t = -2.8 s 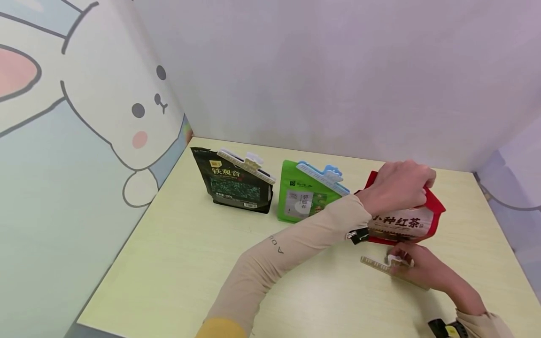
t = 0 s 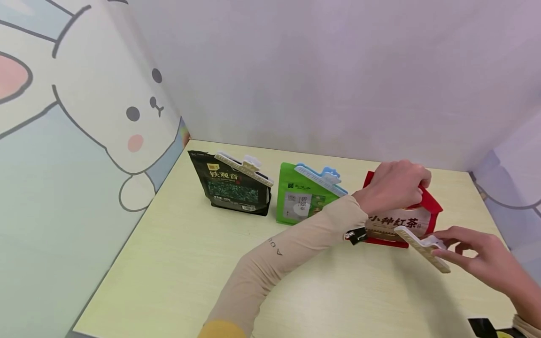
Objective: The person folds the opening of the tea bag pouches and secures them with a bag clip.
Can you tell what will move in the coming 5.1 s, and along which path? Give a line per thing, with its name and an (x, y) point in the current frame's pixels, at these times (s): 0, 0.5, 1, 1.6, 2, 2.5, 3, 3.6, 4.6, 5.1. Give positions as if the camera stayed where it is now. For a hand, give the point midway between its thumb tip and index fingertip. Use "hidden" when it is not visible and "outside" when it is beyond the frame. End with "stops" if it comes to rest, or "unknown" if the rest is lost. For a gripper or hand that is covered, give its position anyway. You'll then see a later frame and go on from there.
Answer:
white and beige bag clip: (424, 247) (433, 240) (442, 229) (452, 214) (456, 209) (452, 207) (444, 201) (443, 201) stops
right hand: (437, 252) (449, 246) (460, 233) (471, 216) (475, 210) (474, 208) (464, 202) (464, 203) (458, 199) (458, 199)

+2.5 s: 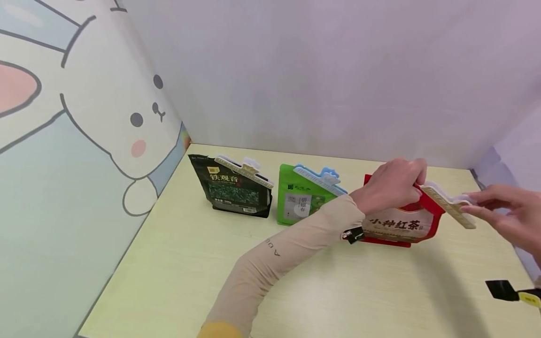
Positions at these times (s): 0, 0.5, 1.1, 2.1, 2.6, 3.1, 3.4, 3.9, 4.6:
red tea pouch: (398, 213) (395, 213) (392, 212) (394, 213) (390, 212) stops
white and beige bag clip: (451, 204) (442, 199) (441, 199) (438, 196) (440, 195) (439, 192) (435, 195) (440, 193) (438, 191)
left hand: (422, 188) (420, 187) (420, 187) (420, 187) (417, 186) (420, 188) (419, 182) (409, 186) (415, 189)
right hand: (472, 205) (462, 199) (462, 200) (456, 196) (456, 197) (456, 192) (455, 194) (460, 193) (459, 191)

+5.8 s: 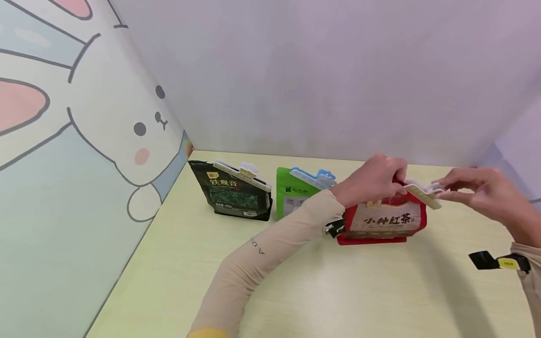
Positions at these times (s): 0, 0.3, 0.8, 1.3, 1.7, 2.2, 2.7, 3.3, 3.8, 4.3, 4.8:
left hand: (407, 187) (406, 187) (386, 181) (387, 180) (388, 180) (379, 180) (377, 180) (377, 180) (378, 181) stops

